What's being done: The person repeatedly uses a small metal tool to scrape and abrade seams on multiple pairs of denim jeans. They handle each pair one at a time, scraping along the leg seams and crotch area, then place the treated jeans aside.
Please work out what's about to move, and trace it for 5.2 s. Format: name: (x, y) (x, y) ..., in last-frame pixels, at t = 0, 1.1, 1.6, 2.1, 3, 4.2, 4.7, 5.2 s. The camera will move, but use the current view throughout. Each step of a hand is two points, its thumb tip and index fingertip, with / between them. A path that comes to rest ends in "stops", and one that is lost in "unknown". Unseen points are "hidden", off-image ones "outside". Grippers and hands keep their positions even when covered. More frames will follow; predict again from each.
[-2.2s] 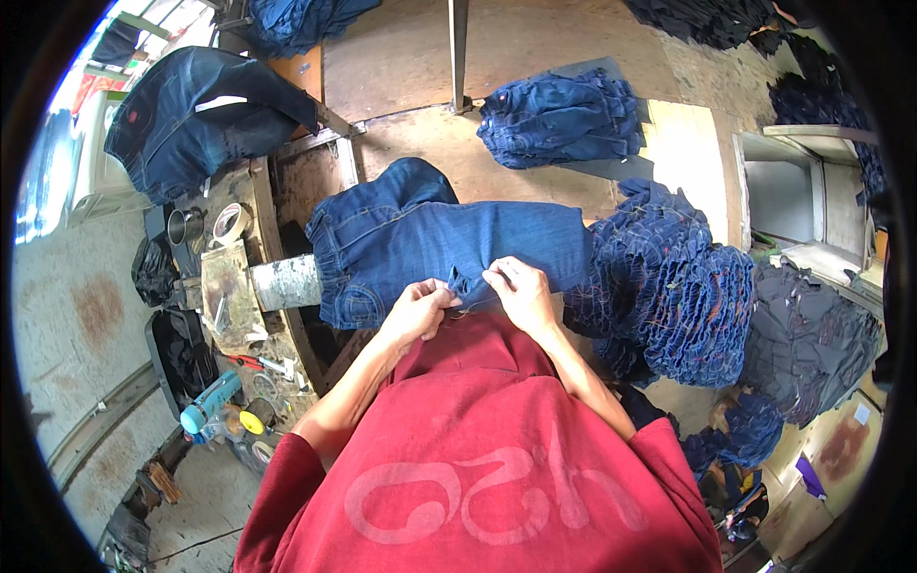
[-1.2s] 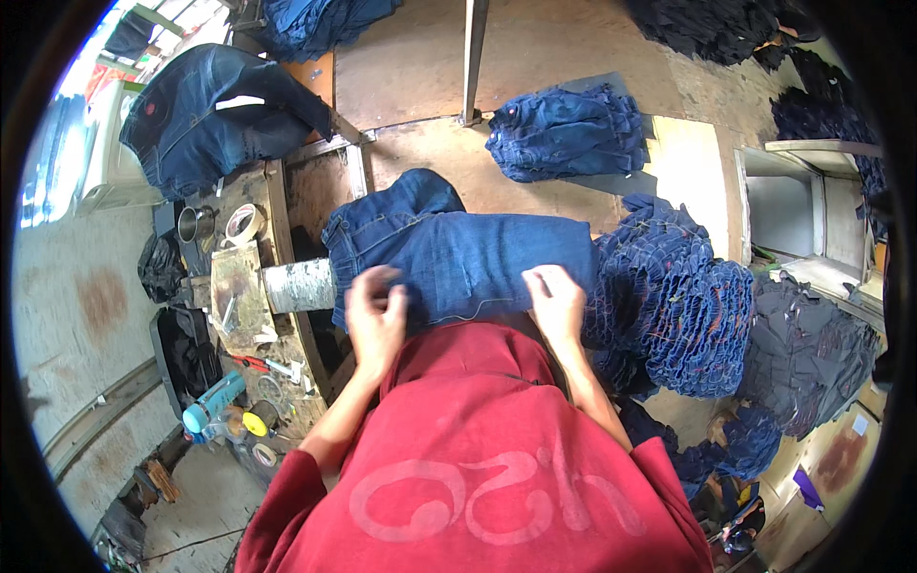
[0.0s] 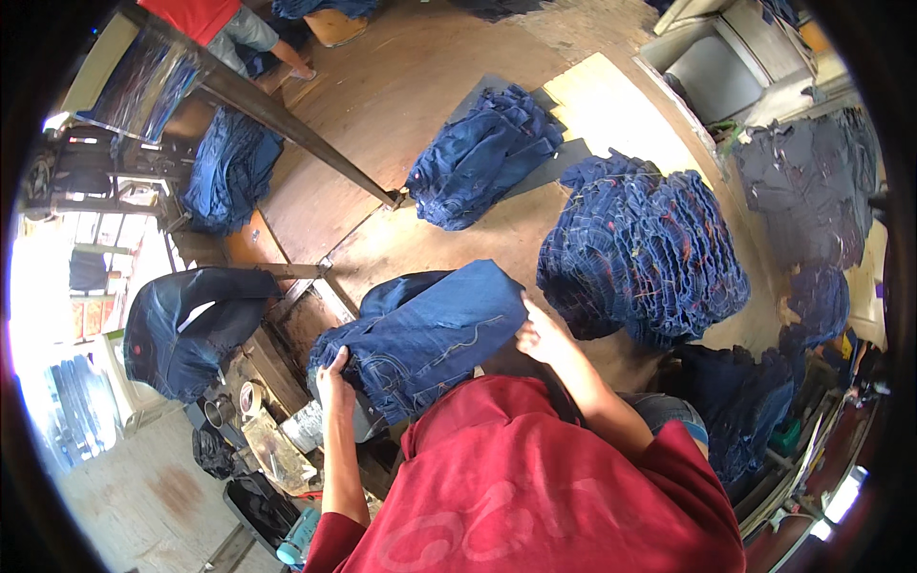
blue denim jeans: (423, 337) (455, 166) stops
blue denim jeans with red patch: hidden (695, 248) (742, 206) (552, 162) (429, 346) (455, 325) (502, 291) (443, 326)
small metal scraping tool: hidden (725, 231) (798, 187) (552, 249) (562, 290) (706, 208) (746, 189) (741, 187)
left hand: (346, 341)/(347, 340) (405, 172)/(396, 167) (440, 187)/(437, 181) (498, 167)/(522, 168) (294, 392)/(294, 395) (367, 346)/(352, 331) (516, 322)/(512, 290) (552, 327)/(553, 295)
right hand: (531, 290)/(521, 310) (712, 241)/(725, 220) (776, 168)/(790, 181) (540, 264)/(553, 240) (576, 252)/(550, 266) (671, 190)/(700, 196) (696, 173)/(715, 162) (386, 384)/(375, 365)

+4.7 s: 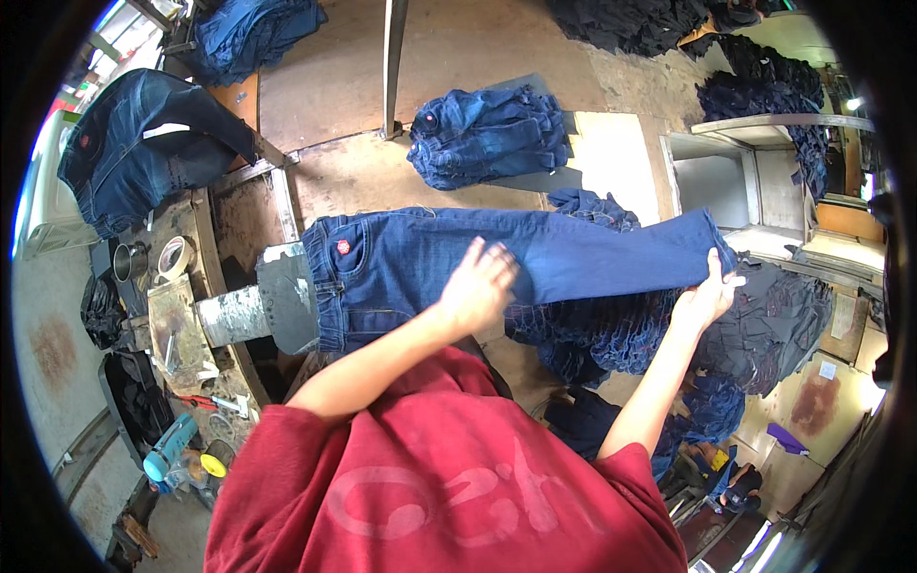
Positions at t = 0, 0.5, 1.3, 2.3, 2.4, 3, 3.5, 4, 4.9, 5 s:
blue denim jeans with red patch: (502, 258) (428, 264) (499, 258) (390, 284) (388, 280) (400, 281) (390, 284) stops
small metal scraping tool: (735, 281) (740, 276) (751, 264) (423, 259) (422, 253) (433, 294) (425, 254) stops
left hand: (499, 292)/(508, 262) (517, 313)/(530, 284) (409, 280)/(396, 233) (462, 208)/(422, 214) (461, 205)/(424, 213) (458, 202)/(429, 214) stops
right hand: (707, 249)/(720, 251) (348, 299)/(348, 272) (707, 227)/(721, 242) (426, 265)/(425, 258) (425, 259)/(423, 252) (432, 294)/(431, 280) (426, 263)/(426, 258) (429, 257)/(427, 250) (433, 259)/(432, 259) (432, 258)/(432, 257)

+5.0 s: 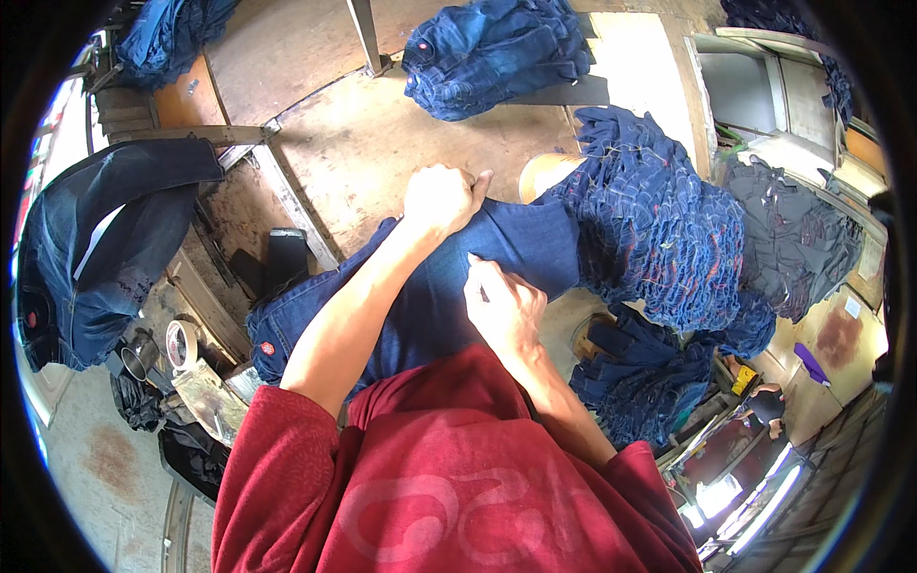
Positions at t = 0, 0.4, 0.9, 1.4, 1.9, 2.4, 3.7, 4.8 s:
blue denim jeans with red patch: (433, 297) (434, 297) (434, 297) (416, 303) (388, 309) (377, 317) (432, 285) (417, 288)
small metal scraping tool: (474, 264) (478, 263) (478, 272) (533, 260) (360, 342) (506, 306) (642, 211) (378, 299)
left hand: (488, 176)/(461, 197) (488, 175)/(462, 195) (488, 177)/(460, 196) (369, 298)/(350, 261) (340, 307)/(314, 295) (327, 302)/(317, 279) (309, 348)/(315, 321) (376, 270)/(360, 255)
right hand: (476, 270)/(476, 271) (478, 269)/(479, 271) (483, 275)/(480, 273) (529, 279)/(533, 263) (365, 347)/(359, 338) (485, 317)/(499, 309) (626, 192)/(622, 208) (382, 309)/(378, 300)

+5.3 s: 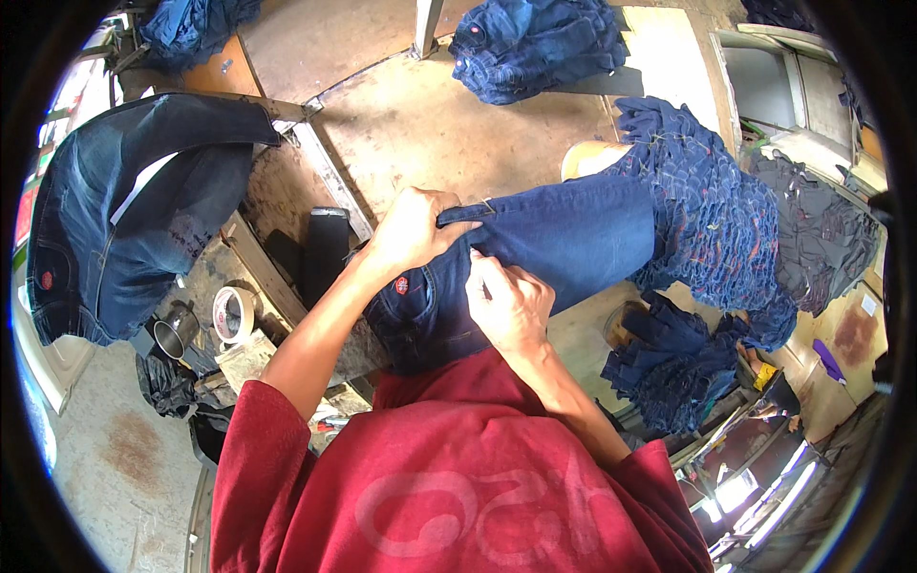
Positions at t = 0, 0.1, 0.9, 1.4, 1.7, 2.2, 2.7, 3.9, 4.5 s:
small metal scraping tool: (476, 259) (479, 270) (485, 256) (485, 262) (488, 264) (486, 270) (487, 274) (493, 268) (487, 274)

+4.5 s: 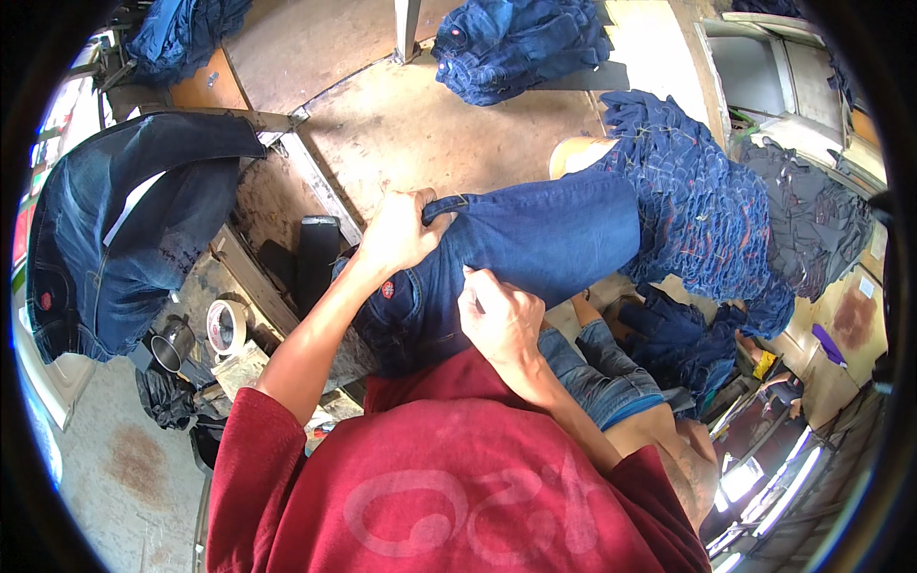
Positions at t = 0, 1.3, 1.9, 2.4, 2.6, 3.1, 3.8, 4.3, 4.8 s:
blue denim jeans with red patch: (490, 254) (486, 256) (502, 274) (501, 291) (498, 287) (498, 272) (492, 264) (491, 290) (492, 292)
small metal scraping tool: (470, 276) (567, 300) (572, 330) (569, 345) (565, 348) (542, 351) (534, 361) (499, 384) (514, 374)
left hand: (447, 219)/(431, 215) (389, 339)/(344, 331) (432, 331)/(449, 303) (445, 380)/(453, 321) (434, 379)/(439, 320) (397, 371)/(404, 304) (401, 365)/(398, 311) (424, 384)/(426, 333) (429, 388)/(429, 338)
right hand: (471, 278)/(472, 279) (561, 300)/(556, 293) (569, 334)/(565, 322) (566, 350)/(562, 337) (564, 352)/(562, 337) (545, 361)/(544, 350) (537, 365)/(543, 360) (496, 383)/(509, 390) (507, 373)/(517, 379)

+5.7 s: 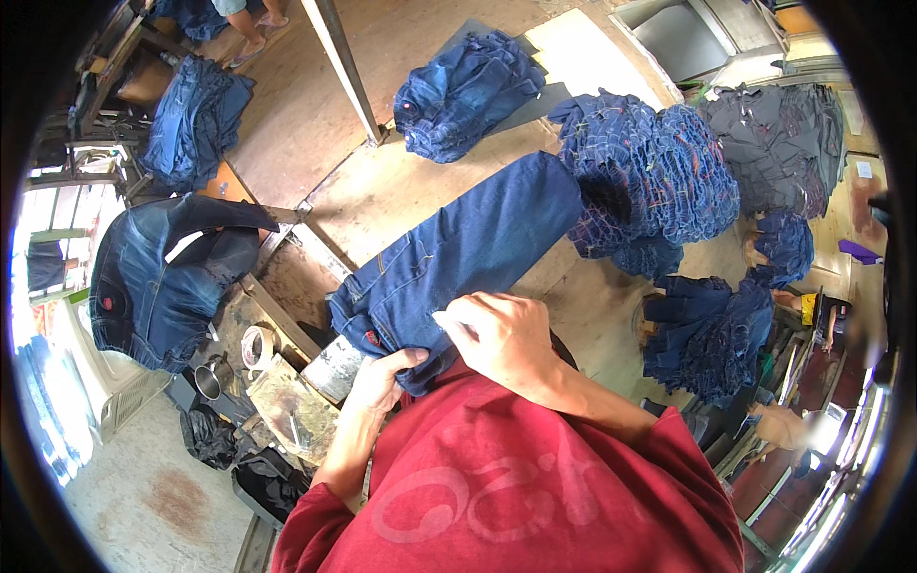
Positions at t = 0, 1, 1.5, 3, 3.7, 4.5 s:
blue denim jeans with red patch: (451, 265) (455, 249) (467, 240) stops
small metal scraping tool: (447, 321) (548, 202) (519, 196) (509, 234) (510, 236) hidden
left hand: (417, 358)/(418, 329) (375, 240)/(389, 243) (467, 260)/(469, 266) (472, 271)/(484, 270) stops
right hand: (449, 308)/(462, 314) (534, 205)/(542, 206) (496, 216)/(509, 201) (503, 240)/(525, 249) stops

